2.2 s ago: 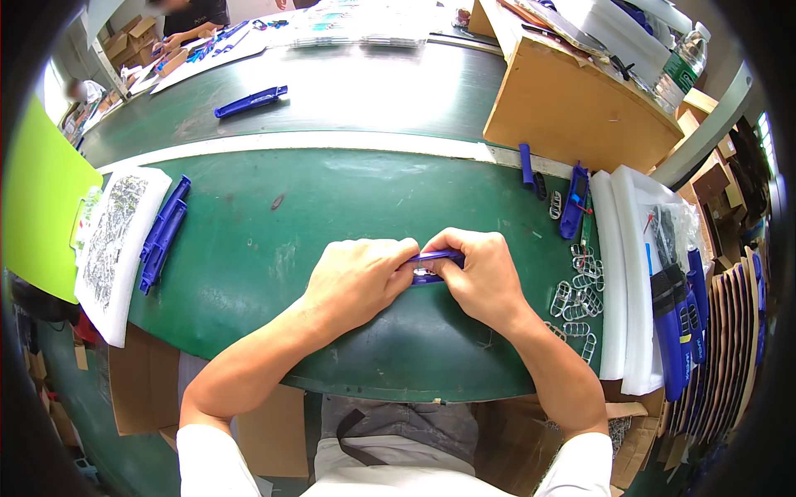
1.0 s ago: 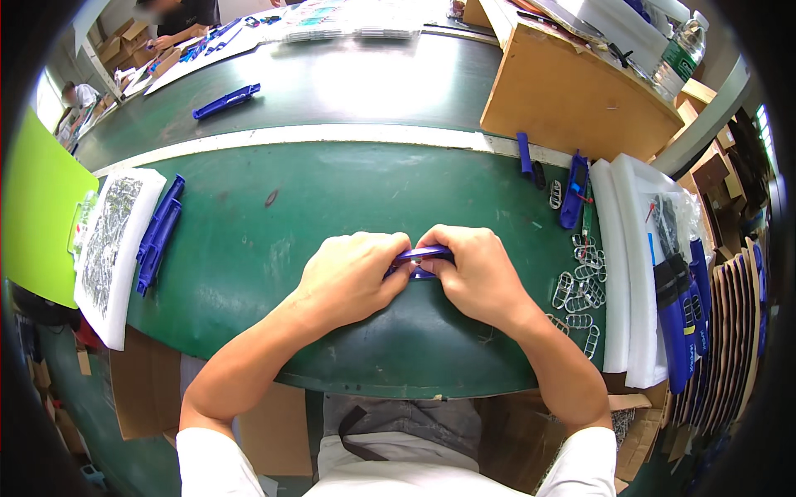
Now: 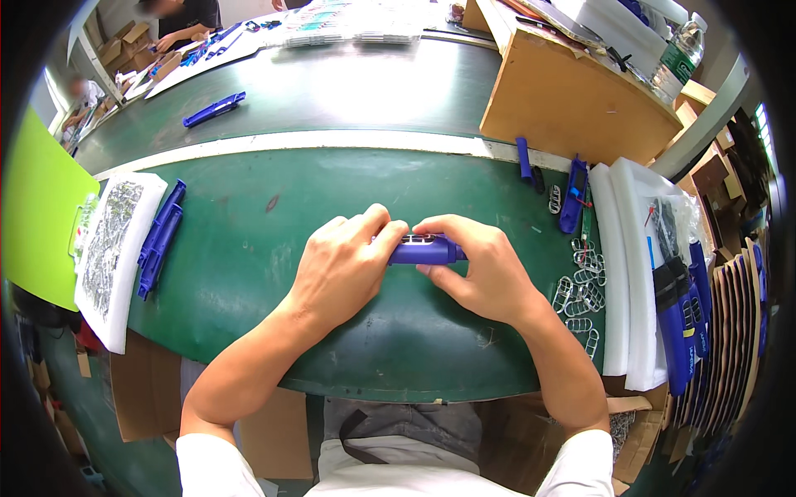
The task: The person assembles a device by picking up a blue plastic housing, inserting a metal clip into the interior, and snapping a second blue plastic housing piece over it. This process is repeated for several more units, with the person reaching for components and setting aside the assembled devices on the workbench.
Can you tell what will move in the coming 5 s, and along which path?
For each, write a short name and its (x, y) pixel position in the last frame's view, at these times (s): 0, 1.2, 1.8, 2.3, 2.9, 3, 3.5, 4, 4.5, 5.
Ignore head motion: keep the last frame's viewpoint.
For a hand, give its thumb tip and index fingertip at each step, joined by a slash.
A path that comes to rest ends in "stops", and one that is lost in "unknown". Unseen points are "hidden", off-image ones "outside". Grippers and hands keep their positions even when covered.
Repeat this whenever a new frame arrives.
blue plastic housing: (410, 251) (416, 199) (363, 97) (327, 98) stops
blue plastic housing: (159, 251) (159, 251) (159, 251) (159, 251) (277, 277) (293, 258) (433, 237) (429, 251) (432, 256) (431, 261)
oval metal clip: hidden hidden (526, 269) (493, 241) (483, 237) (480, 237) (467, 230) (431, 252) (435, 259) (432, 266)
left hand: (386, 250)/(397, 232) (314, 218)/(327, 198) (324, 99)/(309, 90) (192, 199)/(181, 195) (277, 314)/(284, 306) (295, 289)/(290, 266) (402, 273)/(417, 261) (421, 270)/(427, 265) (418, 257)/(409, 256) (419, 260)/(408, 258)
right hand: (430, 258)/(422, 232) (548, 268)/(562, 243) (527, 254)/(533, 242) (503, 232)/(502, 226) (490, 222)/(487, 220) (486, 220)/(484, 217) (479, 212)/(488, 202) (450, 235)/(462, 235) (445, 246)/(448, 233) (444, 254)/(437, 243)

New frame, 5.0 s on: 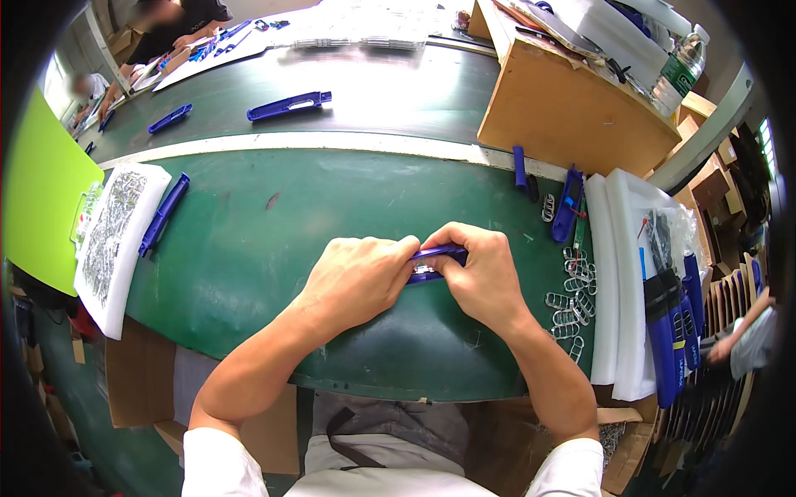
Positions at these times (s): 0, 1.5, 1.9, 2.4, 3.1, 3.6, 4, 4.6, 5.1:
blue plastic housing: (423, 263) (409, 251) (406, 232) (408, 231) (410, 262) (407, 265) (405, 263) (416, 242) (418, 241)
oval metal clip: (424, 268) hidden (428, 233) (428, 235) hidden hidden hidden (435, 249) (437, 249)
left hand: (411, 262)/(402, 259) (403, 265)/(396, 252) (378, 246)/(379, 217) (380, 244)/(379, 214) (395, 265)/(374, 257) (394, 267)/(371, 259) (391, 264)/(367, 255) (385, 247)/(408, 223) (388, 250)/(407, 245)
right hand: (436, 257)/(429, 246) (441, 252)/(433, 237) (438, 256)/(438, 214) (438, 251)/(437, 213) (430, 267)/(433, 259) (437, 273)/(425, 263) (437, 270)/(424, 260) (430, 266)/(429, 220) (431, 267)/(428, 222)

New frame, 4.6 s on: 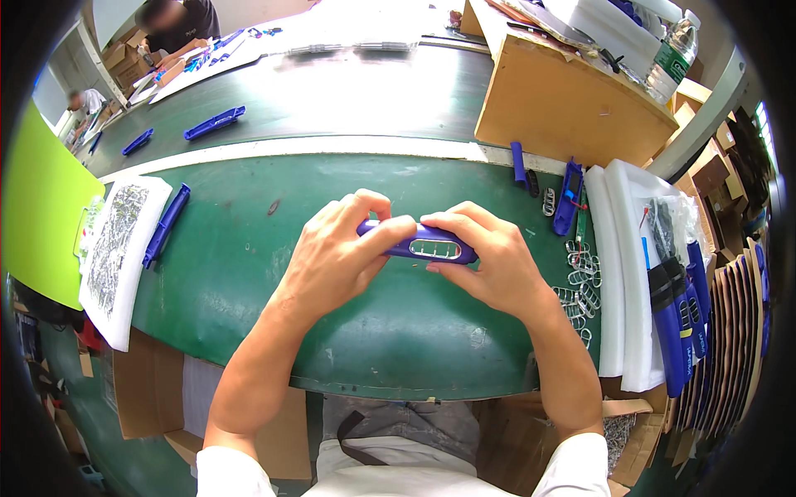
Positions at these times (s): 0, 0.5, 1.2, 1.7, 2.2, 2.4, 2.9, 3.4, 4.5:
blue plastic housing: (415, 242) (417, 242) (421, 254) (502, 202) (428, 118) (423, 98) (406, 95) (266, 102) (266, 102)
blue plastic housing: (167, 225) (167, 225) (167, 225) (167, 225) (167, 225) (167, 225) (167, 225) (163, 218) (356, 217)
oval metal clip: (435, 248) (437, 249) (427, 242) (353, 166) (366, 113) (370, 99) hidden hidden hidden
oval metal clip: hidden hidden hidden hidden (539, 283) (506, 270) (480, 256) (501, 258) (419, 221)
left hand: (385, 249)/(408, 225) (388, 252)/(408, 246) (396, 274)/(404, 242) (330, 188)/(338, 177) (345, 126)/(353, 117) (349, 114)/(359, 102) (339, 100)/(325, 84) (174, 224)/(168, 214) (357, 204)/(380, 187)
right hand: (431, 266)/(428, 220) (432, 267)/(427, 222) (427, 262)/(434, 231) (562, 232)/(571, 232) (545, 285)/(545, 276) (513, 274)/(520, 264) (483, 266)/(494, 249) (505, 263)/(510, 249) (432, 219)/(423, 207)

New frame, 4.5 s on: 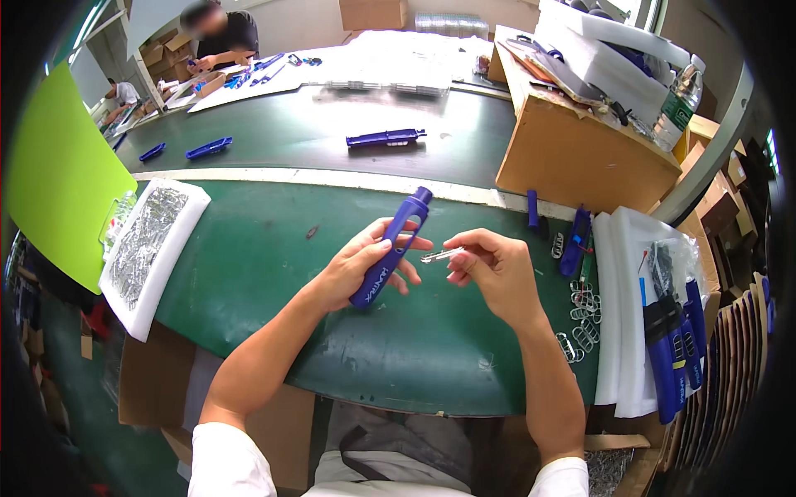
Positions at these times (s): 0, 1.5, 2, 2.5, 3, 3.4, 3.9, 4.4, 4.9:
blue plastic housing: (392, 247) (401, 262) (402, 251) (408, 266) (410, 284) (417, 291) (416, 295) (418, 297) (421, 299)
oval metal clip: (442, 256) (425, 281) (448, 273) (443, 278) (421, 287) (425, 293) (429, 299) stops
left hand: (390, 237)/(410, 224) (408, 266)/(424, 259) (396, 251)/(424, 236) (407, 283)/(419, 272) (409, 302)/(419, 297) (408, 306)/(423, 300) (415, 301)/(417, 305) (405, 303)/(403, 300) (410, 302)/(400, 296)
right hand: (453, 255)/(446, 244) (434, 281)/(419, 252) (440, 277)/(450, 254) (451, 281)/(444, 269) (427, 283)/(449, 280) (429, 286)/(452, 283) (431, 287)/(450, 286) (433, 297)/(427, 283) (433, 294)/(424, 286)

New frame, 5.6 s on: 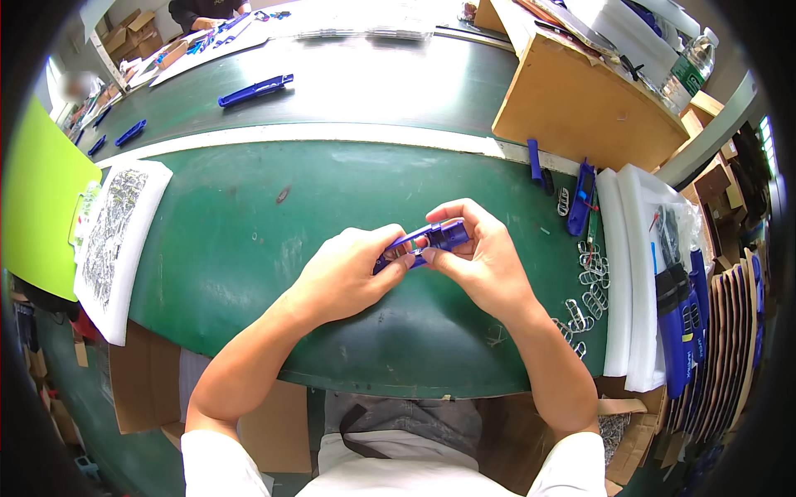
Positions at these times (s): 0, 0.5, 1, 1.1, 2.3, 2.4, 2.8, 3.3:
blue plastic housing: (414, 246) (413, 245) (400, 234) (398, 236) (384, 215) (365, 212) (377, 198) (385, 146)
oval metal clip: (412, 248) (412, 238) (412, 226) (413, 230) hidden hidden (386, 190) (400, 139)
left hand: (407, 263)/(394, 260) (408, 253)/(396, 255) (374, 254)/(371, 226) (372, 250)/(369, 221) (376, 221)/(343, 218) (367, 215)/(337, 214) (349, 214)/(342, 189) (359, 149)/(356, 132)
right hand: (427, 252)/(428, 227) (424, 240)/(427, 229) (430, 250)/(435, 214) (425, 258)/(428, 215) (408, 231)/(413, 189) (398, 204)/(401, 164) (614, 223)/(616, 193) (563, 335)/(573, 324)

